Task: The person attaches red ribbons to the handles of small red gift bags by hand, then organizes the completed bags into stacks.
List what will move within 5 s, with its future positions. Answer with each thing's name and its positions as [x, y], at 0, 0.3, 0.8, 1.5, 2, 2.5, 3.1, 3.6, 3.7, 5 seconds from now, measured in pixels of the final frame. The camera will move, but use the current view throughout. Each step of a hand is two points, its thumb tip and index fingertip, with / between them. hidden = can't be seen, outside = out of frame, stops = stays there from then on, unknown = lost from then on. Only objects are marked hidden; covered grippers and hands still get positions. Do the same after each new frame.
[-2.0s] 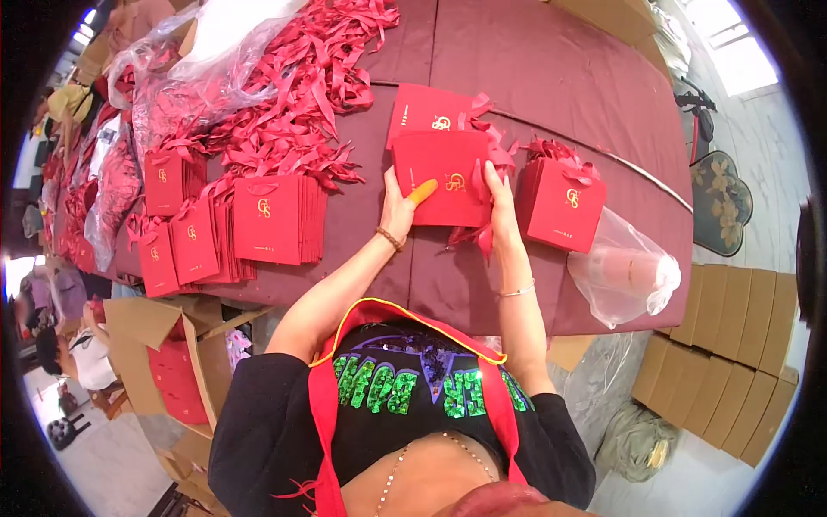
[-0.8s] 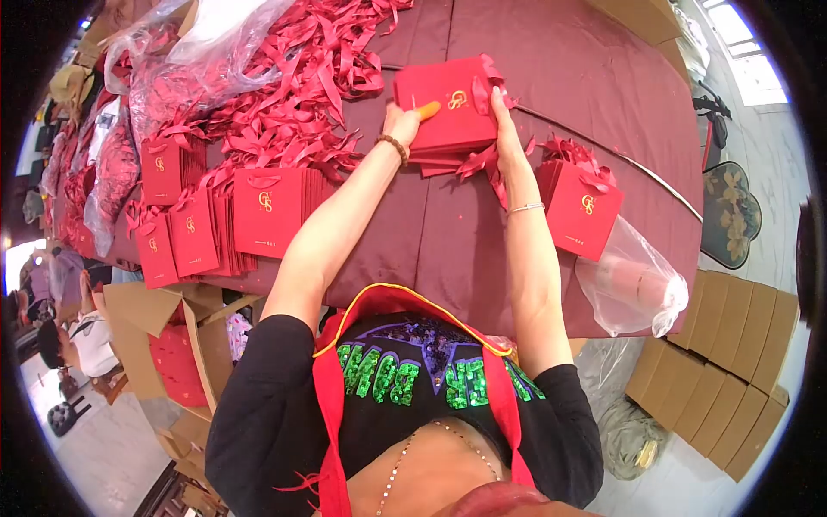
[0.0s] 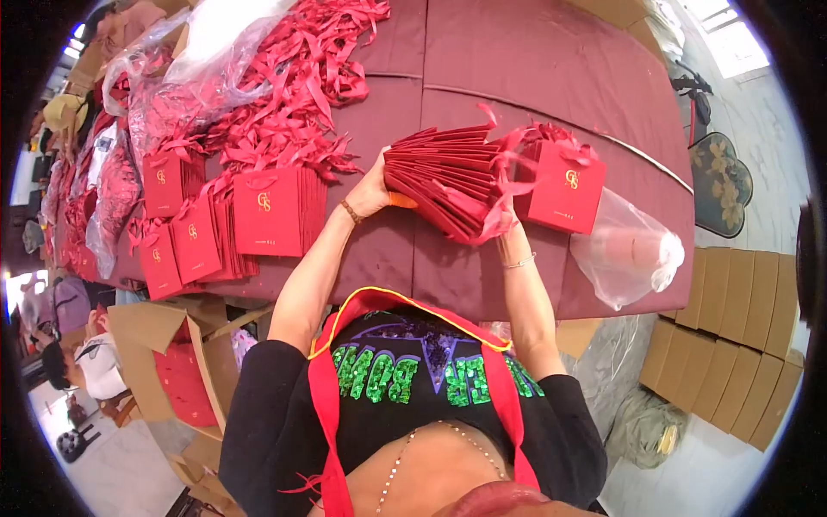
stack of red gift bags: [450, 178] [446, 190] [441, 190] [436, 191] [446, 193] [449, 202] [437, 204] [437, 200] [438, 200] [425, 200]
left hand: [418, 203]/[409, 144] [417, 212]/[415, 164] [415, 204]/[416, 162] [414, 206]/[418, 163] [412, 208]/[415, 159] [421, 218]/[429, 168] [414, 227]/[412, 153] [422, 166]/[416, 129] [421, 161]/[422, 133] [370, 151]/[399, 154]
right hand: [510, 173]/[470, 158] [487, 189]/[451, 168] [457, 219]/[470, 199] [440, 192]/[453, 151] [485, 174]/[524, 148] [475, 163]/[486, 131] [461, 251]/[451, 192] [464, 237]/[454, 177] [463, 236]/[473, 164] [447, 233]/[480, 147]

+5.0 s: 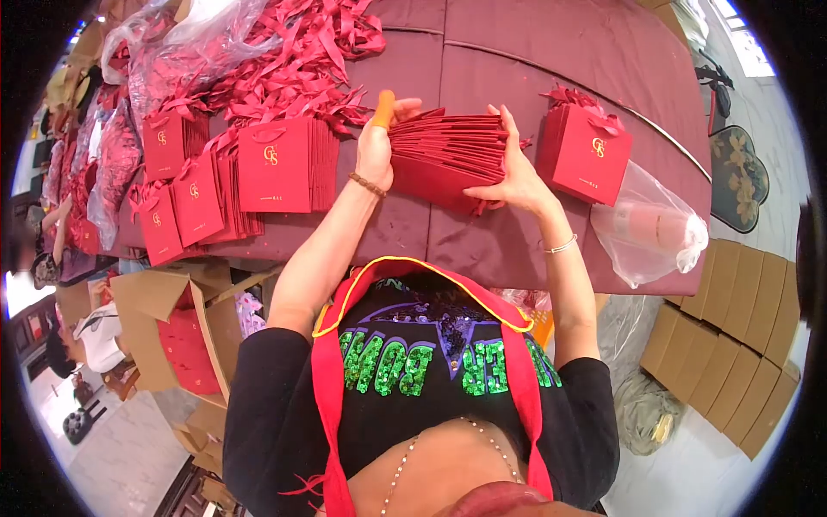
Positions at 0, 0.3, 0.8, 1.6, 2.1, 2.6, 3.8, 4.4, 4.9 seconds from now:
stack of red gift bags: [447, 155] [452, 158] [447, 159] [446, 164] [446, 164] [444, 161] [450, 182] [455, 168] [459, 176]
small bunch of red gift bags: hidden hidden hidden hidden hidden hidden [439, 118] [470, 67] [470, 67]
left hand: [389, 100]/[420, 105] [404, 100]/[425, 100] [411, 119]/[426, 114] [412, 139]/[424, 124] [418, 141]/[432, 116] [408, 116]/[419, 96] [411, 122]/[421, 94] [415, 137]/[434, 135] [399, 169]/[418, 135]
right hand: [469, 191]/[508, 103] [467, 196]/[514, 109] [476, 193]/[495, 119] [486, 199]/[495, 128] [484, 200]/[495, 124] [484, 203]/[489, 126] [490, 208]/[496, 172] [490, 188]/[518, 119] [476, 199]/[505, 137]

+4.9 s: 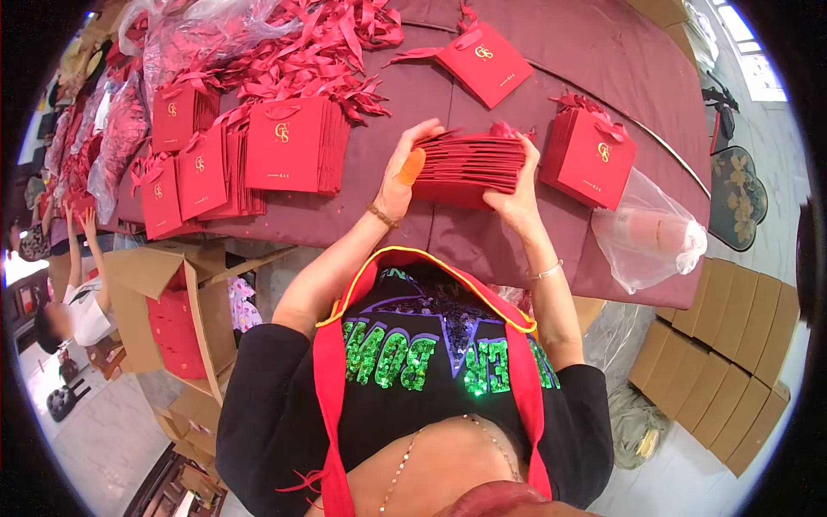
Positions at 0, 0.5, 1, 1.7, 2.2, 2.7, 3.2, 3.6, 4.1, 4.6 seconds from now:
stack of red gift bags: [469, 165] [462, 158] [478, 175] [487, 170] [489, 175] [485, 160] [468, 167] [459, 169] [451, 137] [454, 152]
left hand: [413, 151]/[432, 123] [434, 118]/[441, 109] [447, 181]/[463, 151] [451, 173]/[463, 157] [450, 179]/[455, 133] [458, 176]/[449, 114] [450, 176]/[440, 100] [427, 182]/[421, 112] [427, 143]/[436, 94] [437, 159]/[456, 119]
right hand: [483, 191]/[516, 133] [463, 184]/[512, 138] [488, 200]/[492, 148] [472, 70]/[510, 36] [513, 73]/[516, 54] [474, 61]/[483, 44] [460, 107]/[469, 87] [460, 133]/[469, 113] [512, 191]/[520, 183] [450, 169]/[488, 95]

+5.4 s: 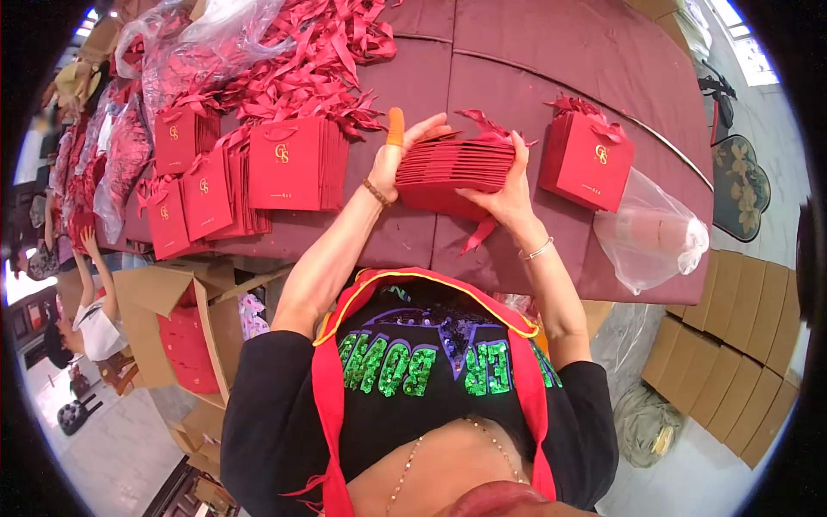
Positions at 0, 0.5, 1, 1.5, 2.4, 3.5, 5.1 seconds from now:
stack of red gift bags: [454, 172] [455, 169] [473, 177] [472, 186] [484, 192] [486, 189] [507, 181]
left hand: [400, 113]/[441, 116] [389, 120]/[435, 113] [449, 181]/[467, 133] [449, 184]/[459, 149] [458, 194]/[468, 161] [471, 186]/[470, 158] [477, 172]/[504, 137]
right hand: [461, 186]/[515, 132] [460, 186]/[513, 140] [469, 198]/[502, 140] [486, 170]/[500, 142] [476, 213]/[517, 148] [481, 203]/[513, 149] [551, 153]/[514, 138]

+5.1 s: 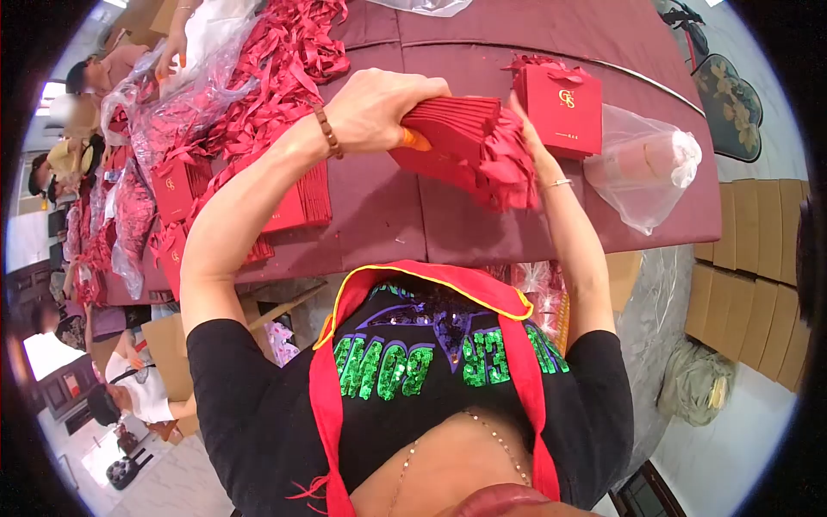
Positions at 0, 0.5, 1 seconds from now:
stack of red gift bags: [463, 145] [445, 136] [462, 149]
left hand: [423, 141]/[437, 101] [407, 134]/[413, 102] [425, 153]/[432, 125]
right hand: [503, 108]/[466, 106] [484, 143]/[470, 126] [483, 166]/[522, 111]

